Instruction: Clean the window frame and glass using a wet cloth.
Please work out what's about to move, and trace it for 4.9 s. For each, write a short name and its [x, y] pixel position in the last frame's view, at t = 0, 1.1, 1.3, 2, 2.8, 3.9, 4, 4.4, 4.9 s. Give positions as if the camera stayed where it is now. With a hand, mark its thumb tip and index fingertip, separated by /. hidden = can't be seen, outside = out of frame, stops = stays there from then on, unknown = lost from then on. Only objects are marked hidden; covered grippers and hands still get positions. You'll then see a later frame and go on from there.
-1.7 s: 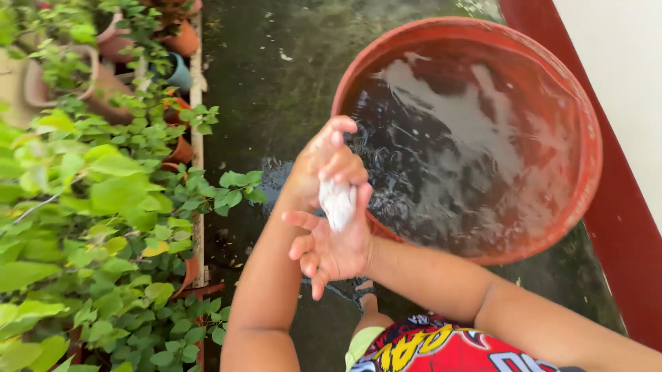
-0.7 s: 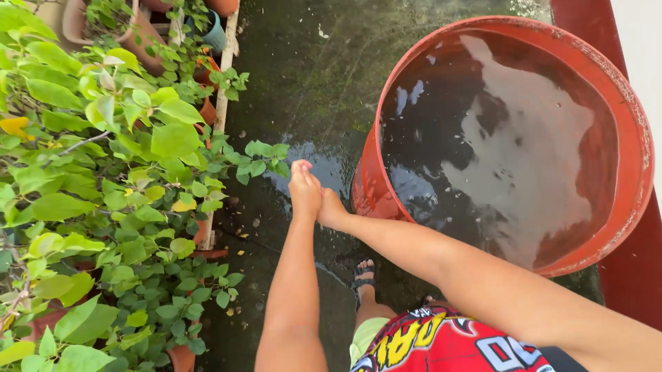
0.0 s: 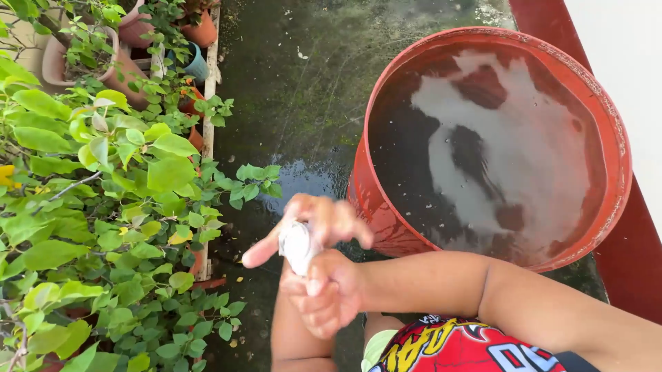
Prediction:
white cloth: [297, 246] hidden hidden [426, 257] outside outside outside outside outside
left hand: [252, 248]/[311, 189] [304, 196]/[313, 195] [309, 198]/[318, 199] [423, 236]/[425, 218] outside outside outside outside outside
right hand: [319, 289]/[324, 286] [311, 238]/[315, 239] [316, 240]/[321, 239] [428, 279]/[425, 248] outside outside outside outside outside

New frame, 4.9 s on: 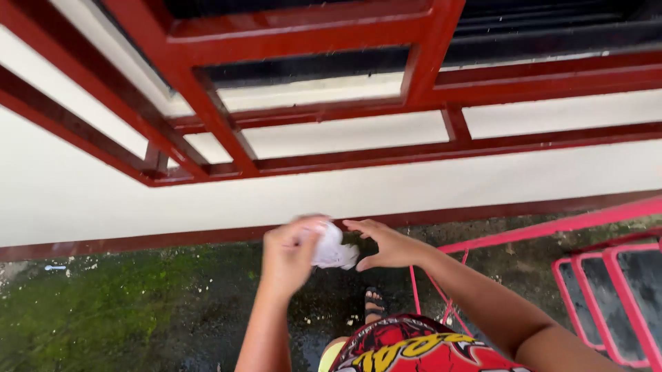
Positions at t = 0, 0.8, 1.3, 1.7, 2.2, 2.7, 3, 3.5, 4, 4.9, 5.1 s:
white cloth: [331, 248] [367, 223] [396, 151] [484, 65] [318, 15] [322, 23] [345, 35] [381, 54] [414, 71] [309, 74] [282, 29]
left hand: [316, 226]/[322, 220] [349, 190]/[357, 182] [395, 177]/[379, 143] [413, 153]/[416, 124] [398, 192]/[401, 184] [353, 168]/[355, 162] [330, 167]/[332, 161] [320, 159]/[312, 140] [325, 161]/[313, 142] [321, 152]/[314, 144] [316, 152]/[312, 145]
right hand: [359, 267]/[349, 231] [410, 235]/[400, 221] [434, 120]/[413, 111] [535, 49]/[495, 36] [345, 31]/[331, 21] [317, 54]/[315, 43] [358, 51]/[352, 48] [383, 55]/[375, 47] [352, 55]/[349, 50] [222, 49]/[224, 42] [213, 52]/[206, 40]

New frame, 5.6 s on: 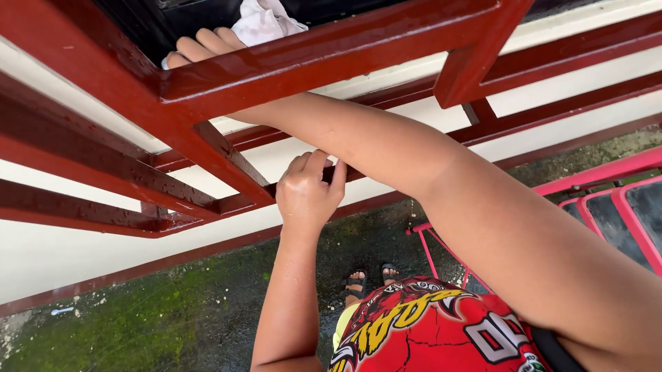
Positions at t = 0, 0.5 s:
white cloth: [261, 25] [261, 9]
right hand: [184, 80]/[178, 64] [221, 68]/[205, 50]

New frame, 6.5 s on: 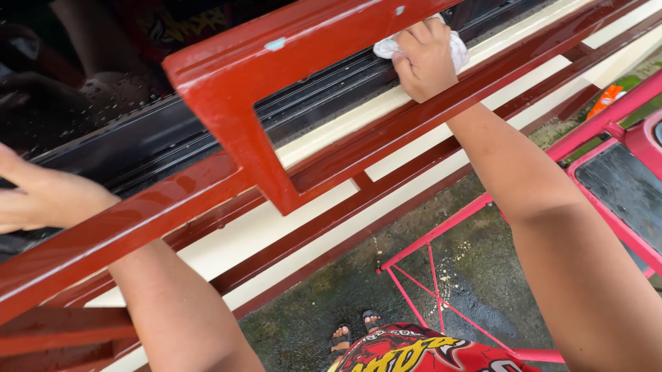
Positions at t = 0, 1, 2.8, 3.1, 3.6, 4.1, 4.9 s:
white cloth: [419, 50] [415, 42] [338, 95] [341, 100] [279, 129] [231, 152] [151, 292]
right hand: [399, 55]/[393, 43] [409, 59]/[402, 50] [292, 93]/[277, 90] [265, 109]/[265, 108] [204, 141]/[211, 141] [212, 135]/[217, 136] [139, 279]/[116, 287]

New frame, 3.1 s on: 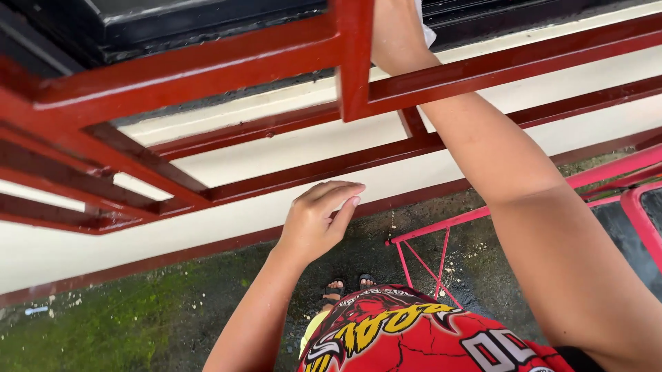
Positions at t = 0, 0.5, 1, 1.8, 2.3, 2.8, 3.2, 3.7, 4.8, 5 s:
white cloth: [424, 26] [350, 47] [296, 63] [204, 158] [199, 100] [194, 37] [198, 99] [202, 166] [80, 46] [97, 58]
left hand: [356, 200]/[361, 190] [339, 220]/[344, 211] [308, 232]/[313, 224] [339, 249]/[344, 240] [345, 250]/[350, 241] [342, 249]/[348, 240] [317, 253]/[322, 244] [324, 264]/[329, 255] [320, 260]/[325, 250] [320, 257]/[324, 246]
right hand: [345, 18]/[347, 15] [277, 40]/[283, 43] [285, 39]/[288, 43] [197, 144]/[178, 143] [237, 54]/[247, 68] [203, 51]/[210, 47] [238, 44]/[233, 45] [211, 160]/[208, 167] [110, 55]/[128, 72] [103, 89]/[113, 83]

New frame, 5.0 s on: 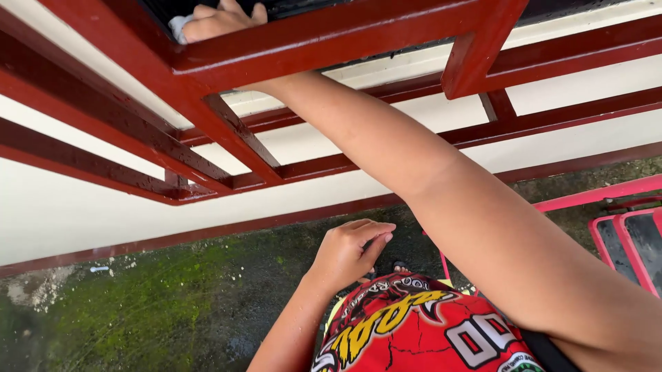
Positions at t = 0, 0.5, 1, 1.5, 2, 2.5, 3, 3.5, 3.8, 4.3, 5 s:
white cloth: [182, 28] [184, 24] [200, 21] [225, 23] [322, 65] [336, 93] [309, 136] [437, 63] [496, 24] [511, 33] outside
left hand: [388, 238]/[393, 228] [382, 236]/[386, 225] [379, 236]/[383, 225] [379, 236]/[383, 225] [365, 251]/[369, 239] [394, 254]/[400, 244] [398, 228]/[405, 217] [406, 110]/[405, 89] [457, 74]/[455, 19] [488, 22]/outside outside
right hand: [185, 59]/[194, 54] [192, 52]/[205, 65] [208, 48]/[224, 57] [248, 48]/[242, 39] [304, 24]/[299, 29] [308, 63]/[303, 55] [313, 119]/[310, 114] outside outside [549, 51]/[558, 8] outside

